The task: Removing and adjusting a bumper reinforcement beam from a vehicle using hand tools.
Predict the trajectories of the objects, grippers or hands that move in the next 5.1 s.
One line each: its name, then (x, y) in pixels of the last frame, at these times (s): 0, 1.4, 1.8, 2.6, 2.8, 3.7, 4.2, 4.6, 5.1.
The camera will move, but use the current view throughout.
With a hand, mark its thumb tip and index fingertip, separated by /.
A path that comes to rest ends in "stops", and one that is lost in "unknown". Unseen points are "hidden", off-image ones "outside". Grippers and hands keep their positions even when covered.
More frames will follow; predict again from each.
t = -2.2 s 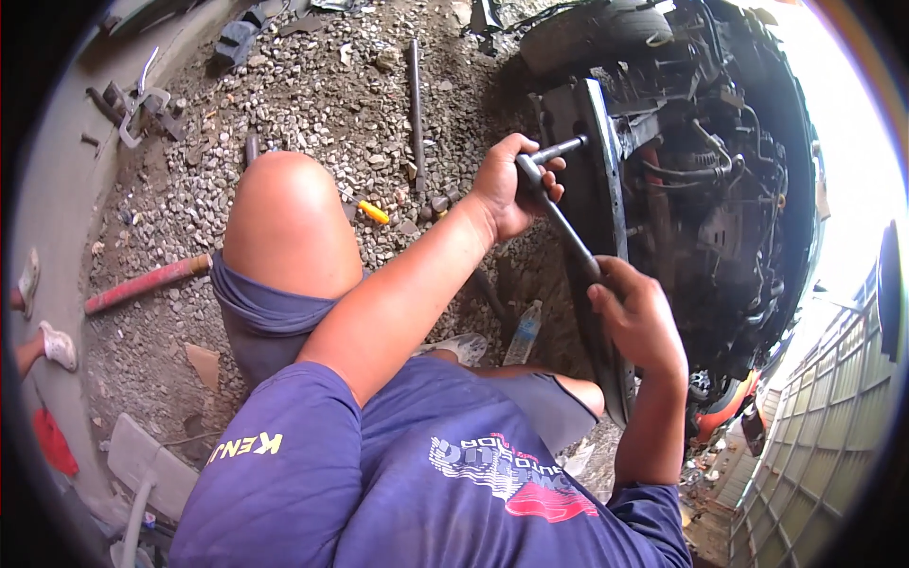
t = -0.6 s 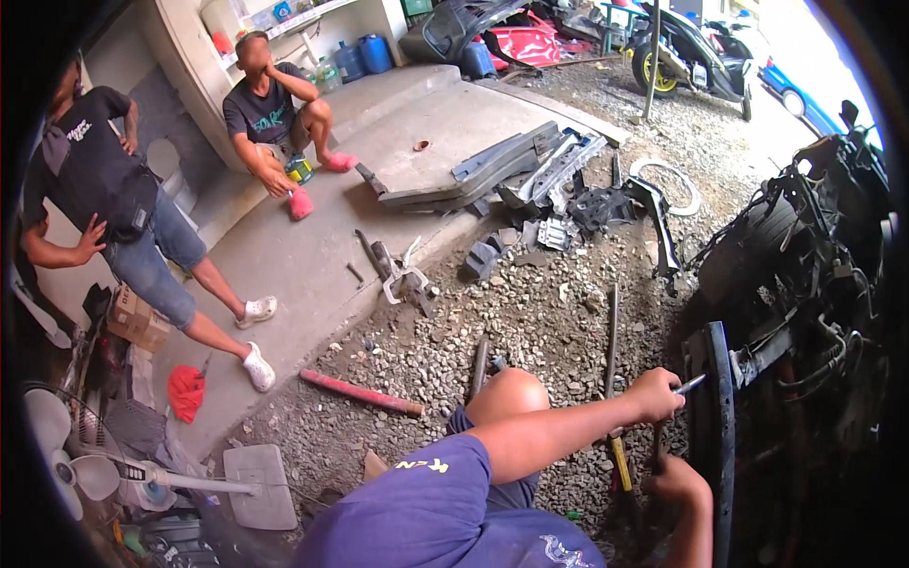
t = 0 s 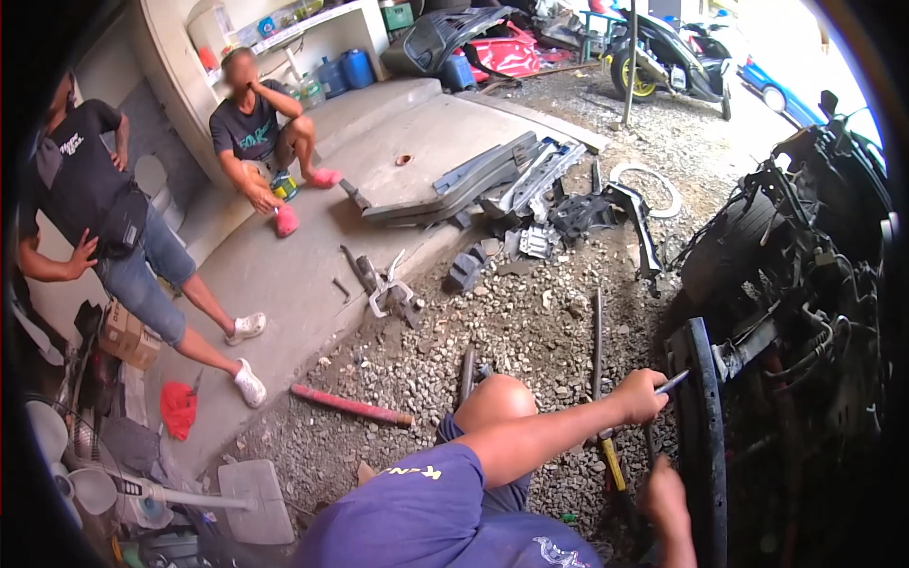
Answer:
metal ratchet wrench with socket extension: (650, 430) (623, 417) (654, 423) (642, 430) (647, 418) (643, 398) (656, 417) (641, 403) (632, 416)
left hand: (666, 398)/(663, 398) (651, 396)/(656, 375) (665, 387)/(671, 390) (667, 401)/(671, 395) (650, 380)/(661, 385) (656, 398)/(664, 375) (664, 376)/(675, 387) (653, 370)/(658, 380) (663, 400)/(663, 380)
right hand: (649, 478)/(658, 463) (597, 447)/(602, 438) (660, 490)/(685, 475) (627, 483)/(632, 481) (683, 481)/(695, 467) (590, 411)/(594, 402) (686, 488)/(699, 465) (665, 455)/(678, 438) (585, 418)/(589, 406)

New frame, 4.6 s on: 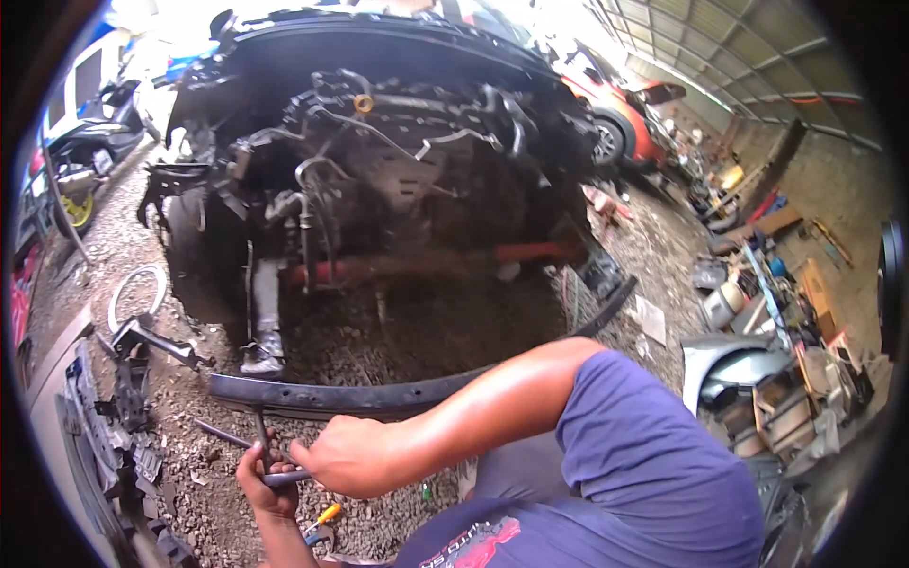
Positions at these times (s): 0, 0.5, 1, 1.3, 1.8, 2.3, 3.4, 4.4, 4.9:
metal ratchet wrench with socket extension: (280, 477) (305, 459) (288, 461) (290, 467) (292, 455) (303, 461) (319, 455) (283, 440) (290, 469)
left hand: (254, 443)/(268, 432) (286, 439)/(268, 429) (154, 355)/(96, 326) unknown
right hand: (333, 475)/(318, 453) (308, 496)/(296, 489) (322, 477)/(328, 470) (353, 472)/(349, 454) (341, 453)/(336, 432) (353, 461)/(345, 447) (386, 476)/(363, 444) (319, 478)/(315, 469) (358, 468)/(347, 448)

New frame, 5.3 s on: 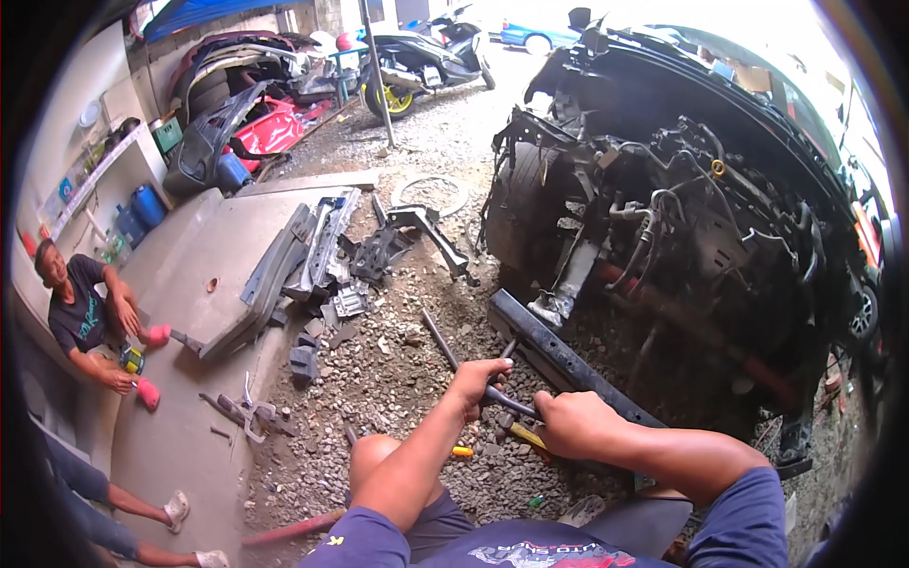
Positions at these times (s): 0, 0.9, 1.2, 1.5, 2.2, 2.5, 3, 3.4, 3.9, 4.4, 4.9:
left hand: (507, 360)/(507, 369) (509, 360)/(509, 368) (506, 356)/(510, 367) (509, 366)/(506, 375) (510, 366)/(509, 372) (504, 360)/(505, 368) (519, 374)/(500, 380) (508, 366)/(501, 370) (507, 361)/(507, 369) (518, 371)/(498, 373) (516, 352)/(515, 365)
right hand: (551, 429)/(554, 417) (530, 445)/(541, 430) (552, 437)/(554, 423) (535, 435)/(544, 421) (544, 448)/(559, 418) (543, 432)/(543, 412) (517, 432)/(518, 414) (511, 429)/(515, 417) (554, 439)/(555, 423) (503, 426)/(508, 415) (535, 450)/(540, 424)

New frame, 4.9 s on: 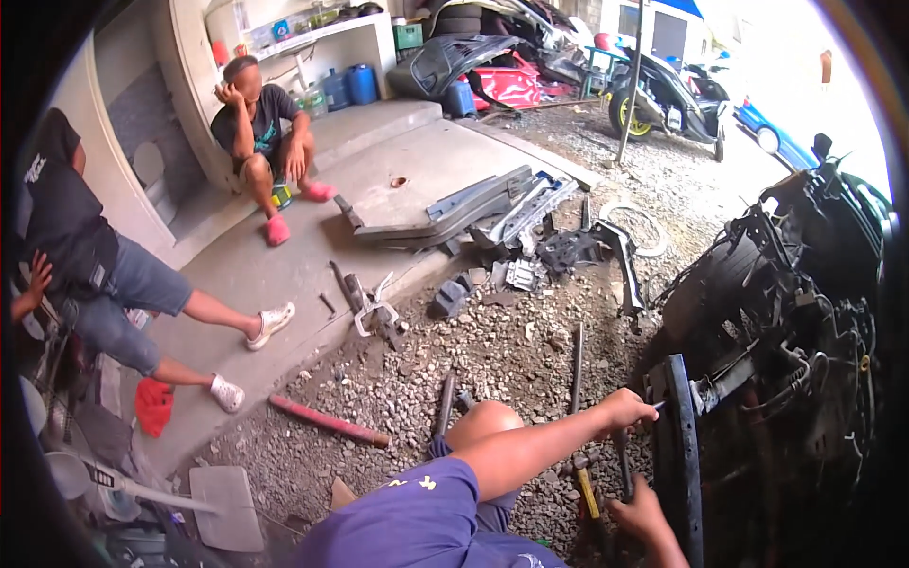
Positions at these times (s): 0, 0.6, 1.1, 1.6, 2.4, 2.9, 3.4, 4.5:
metal ratchet wrench with socket extension: (623, 452) (615, 443) (601, 448) (600, 424) (600, 426) (594, 431) (604, 424) (597, 436)
left hand: (657, 412)/(646, 421) (637, 408)/(634, 418) (643, 420)/(626, 414) (784, 321)/(790, 242) unknown
right hand: (608, 501)/(625, 483) (629, 494)/(639, 487) (588, 476)/(595, 471) (594, 484)/(620, 468) (594, 496)/(625, 479) (594, 501)/(614, 490) (607, 498)/(627, 483) (584, 502)/(618, 475)

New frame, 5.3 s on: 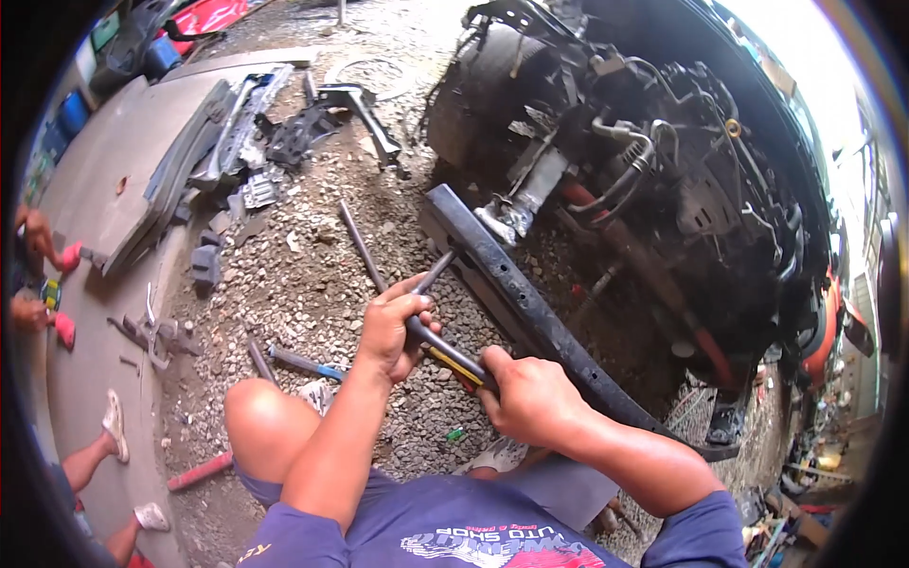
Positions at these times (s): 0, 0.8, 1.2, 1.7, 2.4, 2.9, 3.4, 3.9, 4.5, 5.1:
metal ratchet wrench with socket extension: (433, 339) (451, 335) (426, 328) (439, 339) (434, 344) (440, 335) (437, 341) stops
left hand: (422, 298)/(424, 276) (446, 294)/(442, 279) (416, 279)/(432, 271) (429, 297)/(432, 277) (425, 295)/(432, 285) (434, 294)/(443, 284) (428, 297)/(432, 283) (423, 304)/(424, 286) (425, 293)/(431, 288) (426, 299)/(428, 280)
right hand: (486, 393)/(497, 376) (450, 381)/(444, 359) (482, 399)/(490, 364) (478, 380)/(475, 356) (466, 389)/(472, 369) (485, 379)/(490, 363) (477, 378)/(481, 362) (443, 364)/(441, 347) (480, 389)/(487, 368) (463, 380)/(476, 373)

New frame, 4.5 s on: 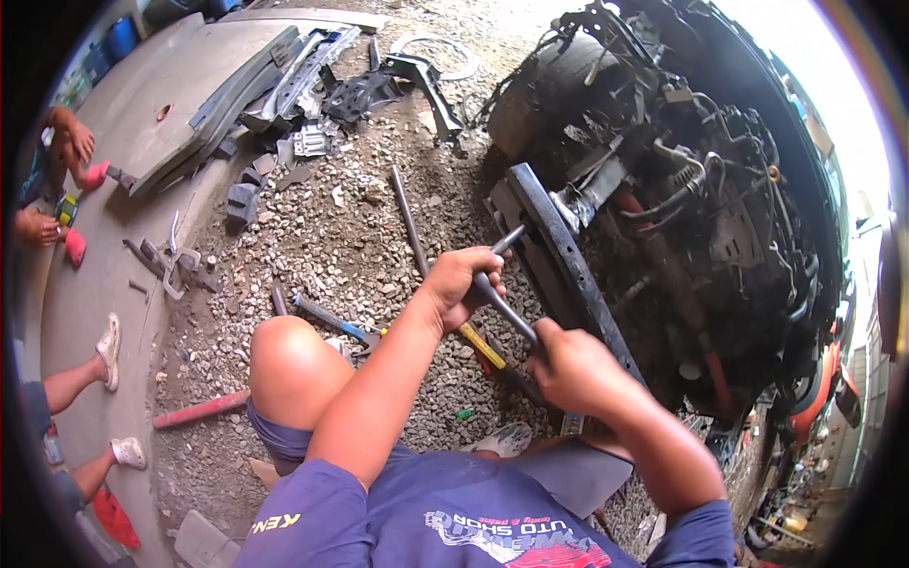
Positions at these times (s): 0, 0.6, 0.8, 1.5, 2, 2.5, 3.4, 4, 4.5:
metal ratchet wrench with socket extension: (498, 304) (494, 306) (487, 304) (490, 303) (485, 303) (477, 300) (482, 301) (466, 294) (462, 275)
left hand: (500, 260)/(503, 257) (498, 266)/(498, 250) (496, 267)/(498, 251) (496, 260)/(500, 253) (490, 262)/(490, 245) (490, 267)/(492, 247) (488, 261)/(488, 241) (485, 263)/(485, 240) (456, 236)/(457, 238)
right hand: (535, 359)/(543, 341) (516, 350)/(529, 345) (502, 344)/(509, 335) (521, 358)/(529, 340) (513, 355)/(529, 346) (480, 330)/(485, 321) (524, 353)/(528, 345) (474, 329)/(480, 324) (501, 342)/(497, 339)

